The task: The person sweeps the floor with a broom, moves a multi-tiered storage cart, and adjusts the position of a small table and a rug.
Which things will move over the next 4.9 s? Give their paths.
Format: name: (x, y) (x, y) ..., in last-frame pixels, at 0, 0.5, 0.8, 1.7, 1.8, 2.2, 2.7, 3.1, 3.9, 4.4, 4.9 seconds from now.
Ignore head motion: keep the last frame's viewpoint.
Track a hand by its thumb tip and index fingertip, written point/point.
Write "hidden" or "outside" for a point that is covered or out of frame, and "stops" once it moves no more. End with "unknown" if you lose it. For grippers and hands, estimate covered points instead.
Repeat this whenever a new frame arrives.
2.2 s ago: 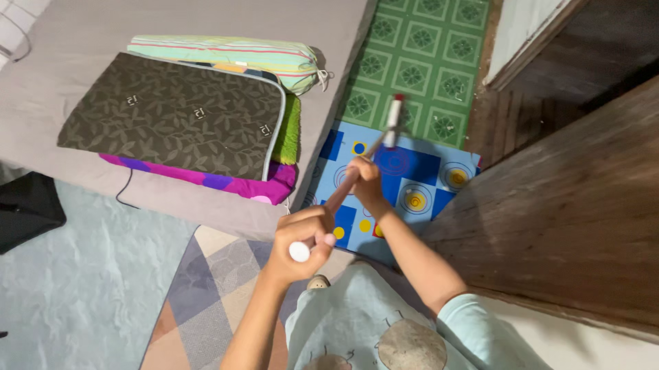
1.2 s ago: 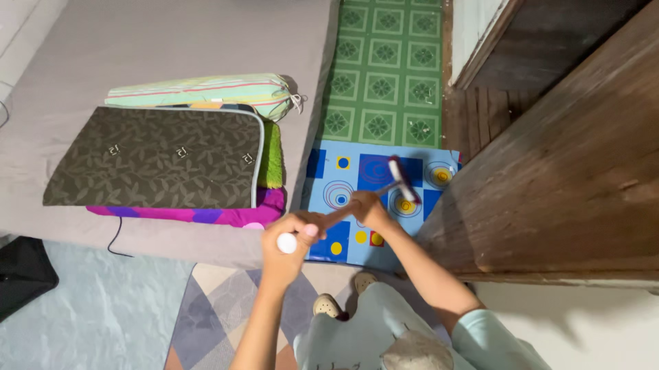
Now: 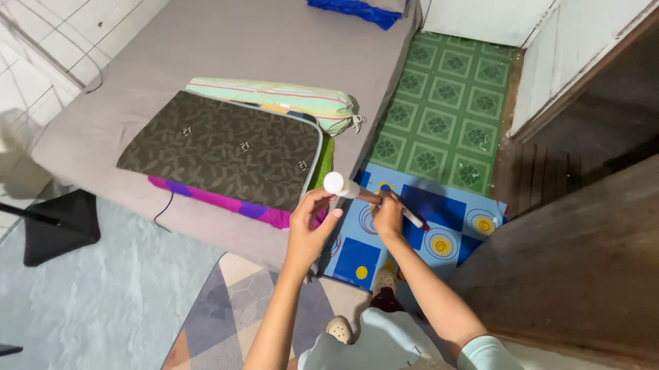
pink-handled broom: (377, 199) (424, 130) (446, 100) outside outside outside outside outside outside outside outside
left hand: (340, 211)/(334, 192) (396, 116)/(391, 104) (420, 90)/(417, 78) outside outside outside outside outside outside outside outside
right hand: (372, 202)/(376, 194) (423, 124)/(433, 120) (447, 92)/(453, 89) outside outside outside outside outside outside outside outside

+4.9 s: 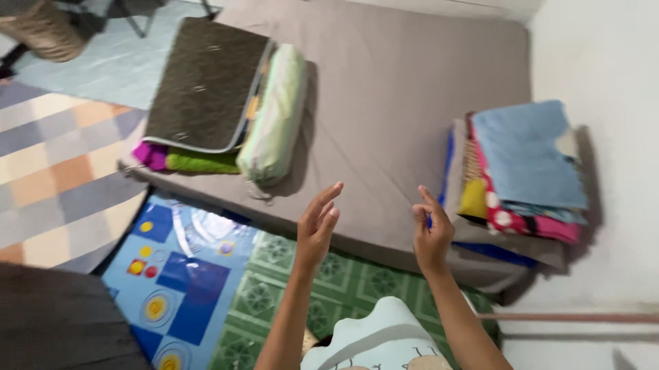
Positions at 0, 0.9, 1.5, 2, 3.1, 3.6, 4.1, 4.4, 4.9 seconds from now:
left hand: (337, 211)/(339, 189) (159, 176)/(142, 165) outside outside outside outside outside outside outside
right hand: (416, 206)/(420, 199) (212, 102)/(200, 102) (1, 59)/outside outside outside outside outside outside outside

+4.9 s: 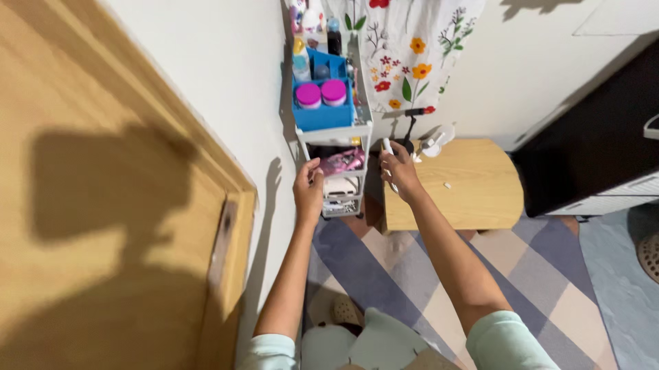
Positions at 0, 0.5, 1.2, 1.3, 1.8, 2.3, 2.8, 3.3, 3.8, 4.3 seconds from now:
white multi-tiered storage cart with toiletries: (332, 128) (341, 116) (350, 108) (350, 108) (353, 109) (351, 113) (353, 120) (354, 131) (347, 142) (351, 147)
left hand: (318, 170)/(318, 160) (326, 150)/(306, 145) (332, 133)/(314, 125) (333, 131)/(316, 123) (333, 132)/(317, 124) (335, 140)/(318, 132) (335, 152)/(318, 141) (334, 158)/(316, 149) (332, 176)/(310, 168) (336, 188)/(313, 178)
right hand: (384, 152)/(388, 144) (387, 134)/(392, 130) (390, 124)/(393, 111) (392, 123)/(393, 111) (393, 124)/(397, 110) (393, 133)/(397, 118) (395, 137)/(394, 127) (400, 154)/(398, 141) (398, 161)/(393, 149) (405, 169)/(400, 155)

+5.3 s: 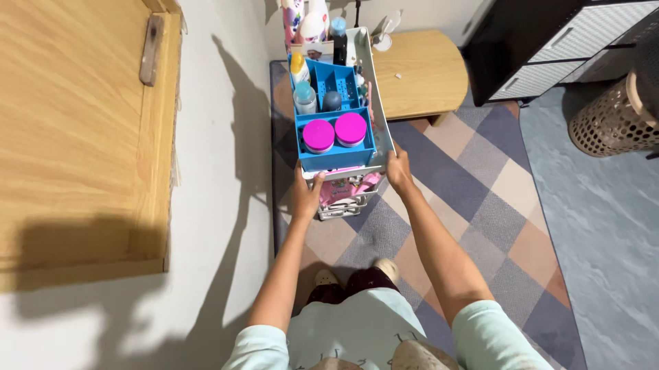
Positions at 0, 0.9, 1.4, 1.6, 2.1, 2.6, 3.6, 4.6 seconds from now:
white multi-tiered storage cart with toiletries: (336, 128) (386, 186) (421, 228) (441, 250) (535, 304) (534, 298) (563, 355) outside
left hand: (323, 171)/(301, 155) (399, 245)/(374, 240) (425, 289)/(418, 277) (449, 313)/(440, 297) outside/(523, 349) (540, 356)/(520, 333) (522, 360)/(491, 336) outside
right hand: (391, 149)/(384, 136) (450, 193)/(434, 179) (497, 241)/(479, 222) (521, 262)/(501, 240) (602, 304)/(579, 287) (584, 345)/(600, 321) outside outside

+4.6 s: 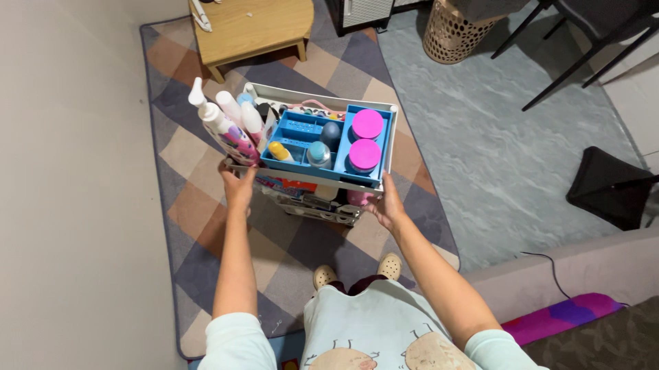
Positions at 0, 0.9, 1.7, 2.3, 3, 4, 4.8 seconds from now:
white multi-tiered storage cart with toiletries: (314, 154) (339, 166) (433, 160) (442, 183) (468, 141) (529, 116) (544, 88)
left hand: (256, 168)/(231, 158) (277, 210)/(281, 208) (368, 182)/(364, 166) (381, 166)/(384, 162) (406, 138)/(406, 138) (470, 120)/(467, 123) (494, 82)/(491, 86)
right hand: (384, 173)/(371, 177) (424, 153)/(410, 160) (531, 178)/(509, 174) (523, 225)/(505, 226) (558, 170)/(542, 173) (631, 128)/(609, 133) (650, 95)/(623, 107)

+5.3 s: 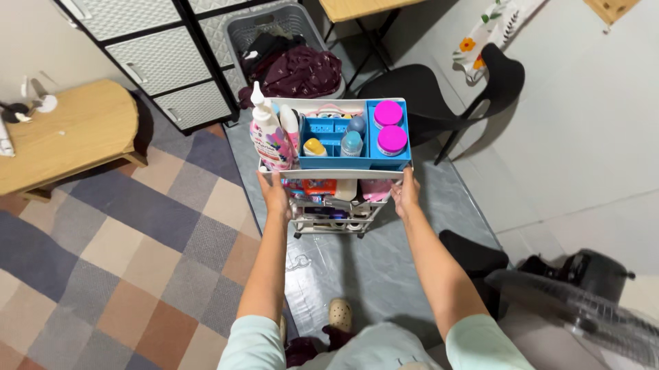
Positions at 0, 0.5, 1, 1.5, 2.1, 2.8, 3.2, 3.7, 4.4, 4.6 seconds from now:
white multi-tiered storage cart with toiletries: (332, 159) (350, 152) (357, 168) stops
left hand: (277, 173)/(262, 169) (314, 181)/(294, 164) (319, 204)/(311, 184) (288, 231)/(278, 210) (138, 278)/(129, 257) outside outside outside outside outside
right hand: (407, 166)/(401, 169) (423, 155)/(420, 161) (394, 189)/(392, 179) (332, 219)/(324, 211) (195, 240)/(190, 231) (72, 227)/(68, 222) outside outside outside outside

